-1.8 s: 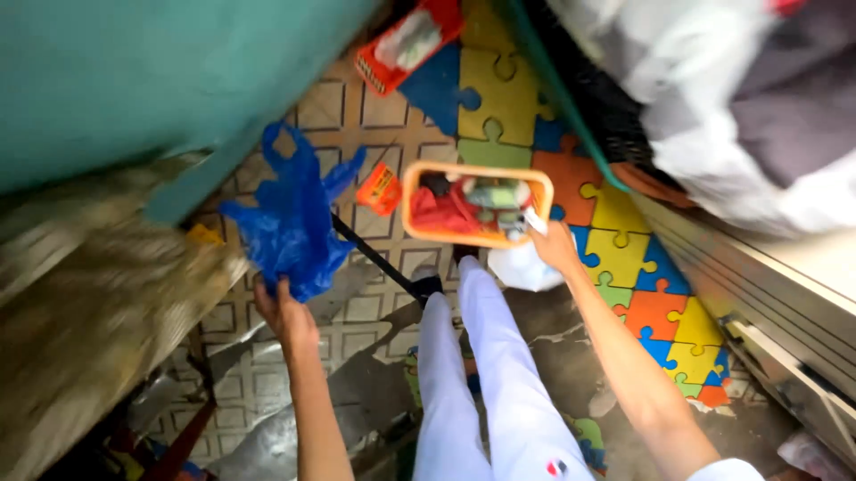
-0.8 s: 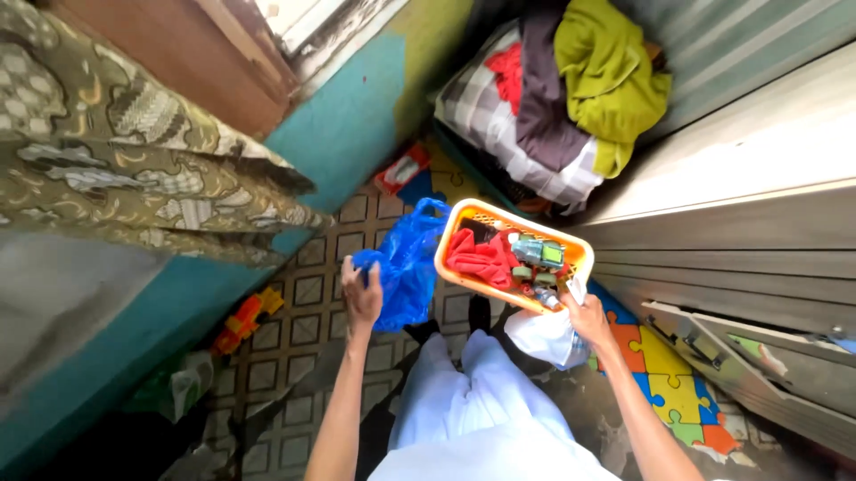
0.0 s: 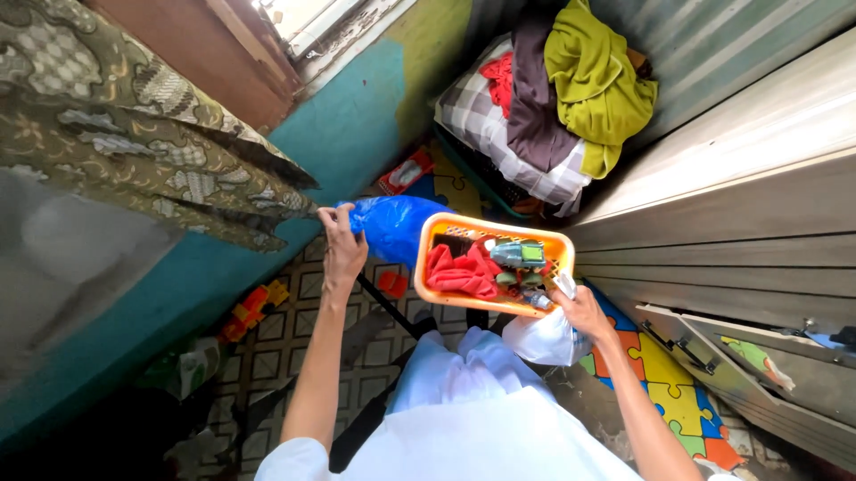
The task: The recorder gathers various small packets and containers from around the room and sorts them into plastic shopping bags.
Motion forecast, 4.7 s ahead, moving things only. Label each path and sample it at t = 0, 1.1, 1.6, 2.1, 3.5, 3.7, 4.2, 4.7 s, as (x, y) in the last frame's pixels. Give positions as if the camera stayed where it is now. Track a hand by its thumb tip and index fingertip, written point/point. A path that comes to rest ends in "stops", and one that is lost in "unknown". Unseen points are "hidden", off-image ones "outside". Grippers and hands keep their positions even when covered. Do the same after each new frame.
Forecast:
blue plastic bag: (392, 227) (384, 217) (415, 214) (450, 205) (428, 228) (392, 251) (380, 260) (401, 262)
orange basket of toys: (494, 265) (476, 273) (490, 242) (521, 238) (482, 252) (448, 267) (449, 260) (457, 251)
small white plastic bag with blue print: (546, 337) (538, 337) (523, 318) (498, 306) (474, 300) (480, 295) (507, 276) (513, 269)
left hand: (361, 223)/(352, 206) (419, 228)/(434, 211) (437, 260)/(438, 245) (465, 281)/(464, 278) (466, 270)/(467, 256) (440, 269)/(445, 256) (413, 272)/(421, 252) (424, 276)/(441, 255)
right hand: (553, 294)/(554, 299) (537, 293)/(541, 298) (536, 280)/(534, 286) (527, 267)/(517, 273) (501, 251)/(478, 258) (518, 242)/(480, 256) (530, 230)/(514, 229) (464, 264)/(465, 230)

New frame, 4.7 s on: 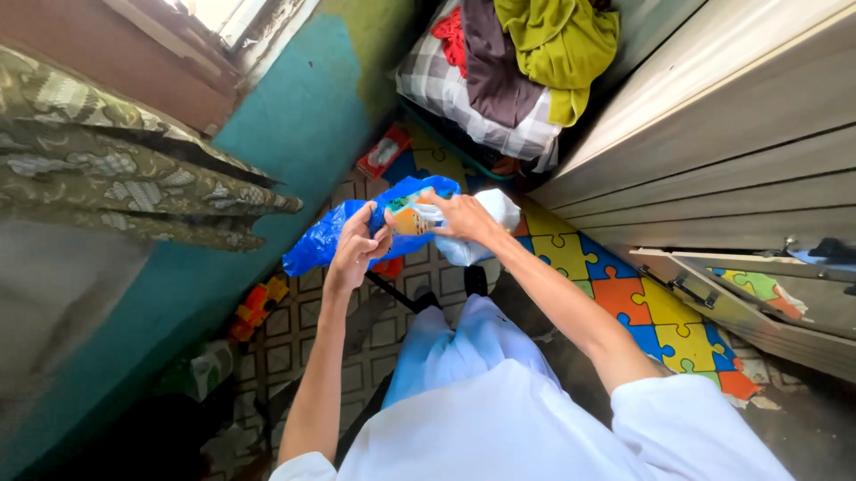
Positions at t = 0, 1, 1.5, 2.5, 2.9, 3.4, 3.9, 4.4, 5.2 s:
blue plastic bag: (345, 234) (389, 205) (409, 178) (410, 198) (378, 238) (387, 215) (392, 229) (407, 241) (425, 243)
orange basket of toys: (412, 216) (410, 239) (417, 215) (406, 236) (401, 245) (396, 234) (401, 245) (405, 255) (416, 252)
small white plastic bag with blue print: (479, 227) (446, 271) (443, 265) (445, 274) (433, 284) (441, 274) (481, 258) (475, 284) (529, 245)
left hand: (370, 244)/(387, 221) (402, 253)/(405, 234) (365, 200)/(362, 194) (432, 233)/(439, 218) (384, 202)/(393, 209) (367, 187)/(378, 197) (447, 248)/(453, 232) (368, 220)/(374, 222) (370, 243)/(371, 250)
right hand: (429, 229)/(425, 194) (430, 225)/(436, 227) (447, 209)/(446, 207) (437, 213)/(434, 216) (418, 221)/(410, 225) (402, 254)/(411, 243) (441, 234)/(440, 229) (422, 279)/(435, 255) (495, 229)/(491, 221)

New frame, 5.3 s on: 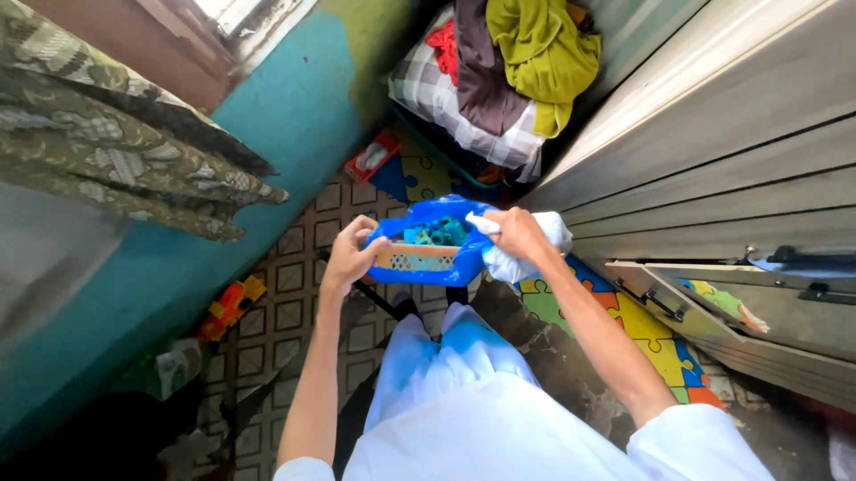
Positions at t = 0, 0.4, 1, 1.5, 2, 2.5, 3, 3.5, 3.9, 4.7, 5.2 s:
blue plastic bag: (425, 240) (409, 265) (390, 226) (377, 252) (422, 247) (502, 302) (630, 403) outside outside outside outside
orange basket of toys: (417, 251) (434, 259) (374, 245) (341, 242) (399, 254) hidden hidden hidden hidden hidden hidden
small white plastic bag with blue print: (527, 249) (493, 236) (406, 220) (404, 247) (430, 241) (505, 300) (630, 403) outside outside hidden hidden
left hand: (385, 238)/(383, 238) (421, 233)/(422, 233) (372, 211)/(377, 207) (326, 210)/(333, 208) (390, 240)/(377, 229) (506, 291)/(482, 269) (569, 366)/(563, 357) (653, 438)/(651, 435) outside/(772, 471) outside outside
right hand: (486, 230)/(491, 221) (515, 175)/(516, 187) (396, 237)/(398, 209) (447, 234)/(450, 242) (464, 237)/(460, 247) (563, 300)/(552, 310) (712, 480)/(694, 475) outside outside outside outside

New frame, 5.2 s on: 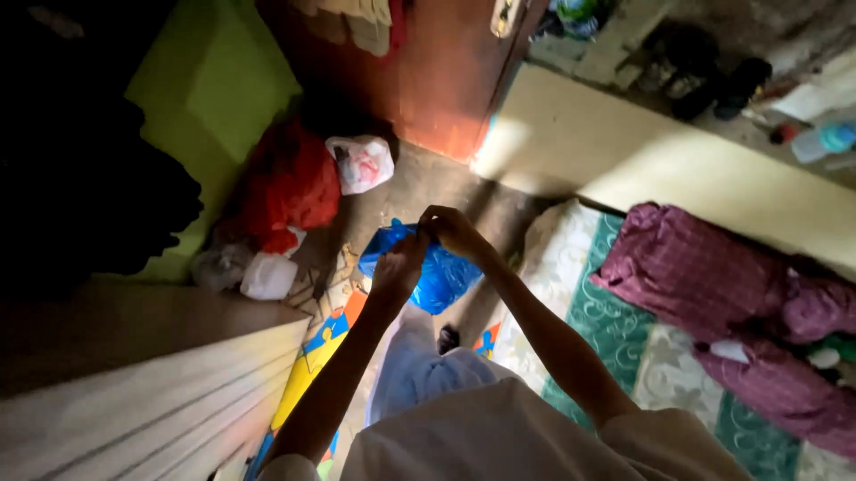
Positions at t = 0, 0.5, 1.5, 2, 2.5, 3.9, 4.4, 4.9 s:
blue plastic bag: (431, 274) (403, 174) (325, 136) (376, 177) (344, 169) (344, 265) (321, 242) (320, 253)
left hand: (414, 253)/(422, 231) (387, 162)/(384, 158) (334, 141)/(336, 142) (320, 131)/(297, 144) (380, 157)/(340, 175) (369, 237)/(341, 250) (343, 214)/(315, 228) (358, 218)/(342, 230)
right hand: (427, 222)/(423, 227) (368, 122)/(375, 126) (336, 113)/(328, 112) (306, 123)/(316, 124) (351, 171)/(358, 165) (341, 243)/(335, 243) (330, 202)/(323, 191) (375, 169)/(372, 165)

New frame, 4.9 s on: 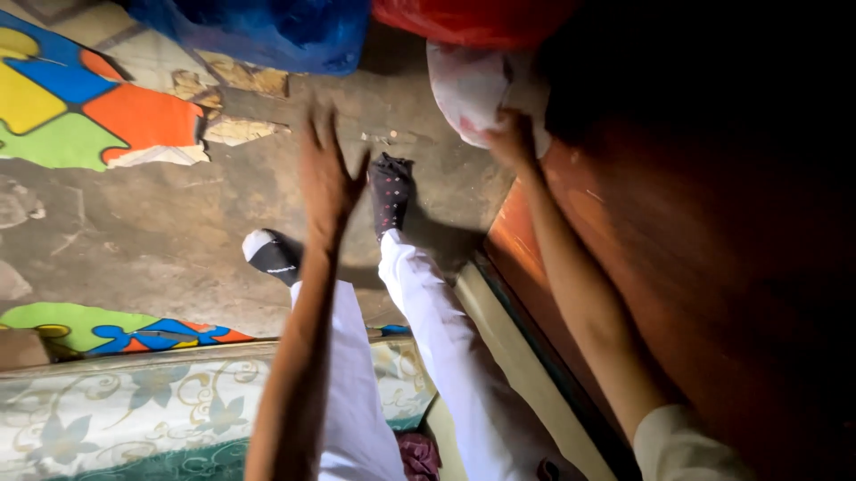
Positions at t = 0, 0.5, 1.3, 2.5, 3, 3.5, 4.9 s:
white plastic bag with red print: (484, 91) (372, 206) outside hidden hidden hidden hidden
left hand: (372, 151)/(330, 110) (416, 248)/(399, 242) outside unknown
right hand: (486, 128)/(494, 117) (428, 265)/(439, 269) outside unknown

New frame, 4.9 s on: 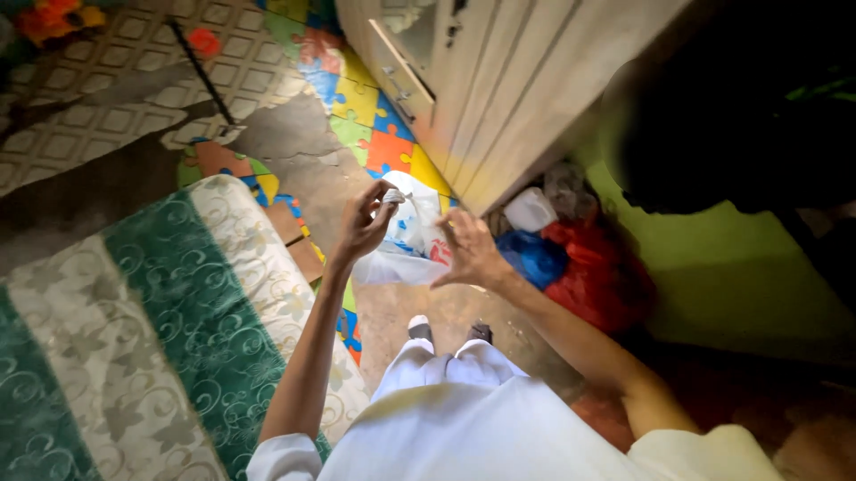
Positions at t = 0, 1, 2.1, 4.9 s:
white plastic bag with red print: (404, 234) (291, 46) outside outside
left hand: (393, 201)/(397, 198) (288, 66)/(296, 49) outside outside
right hand: (436, 280)/(435, 232) (306, 48)/outside outside outside

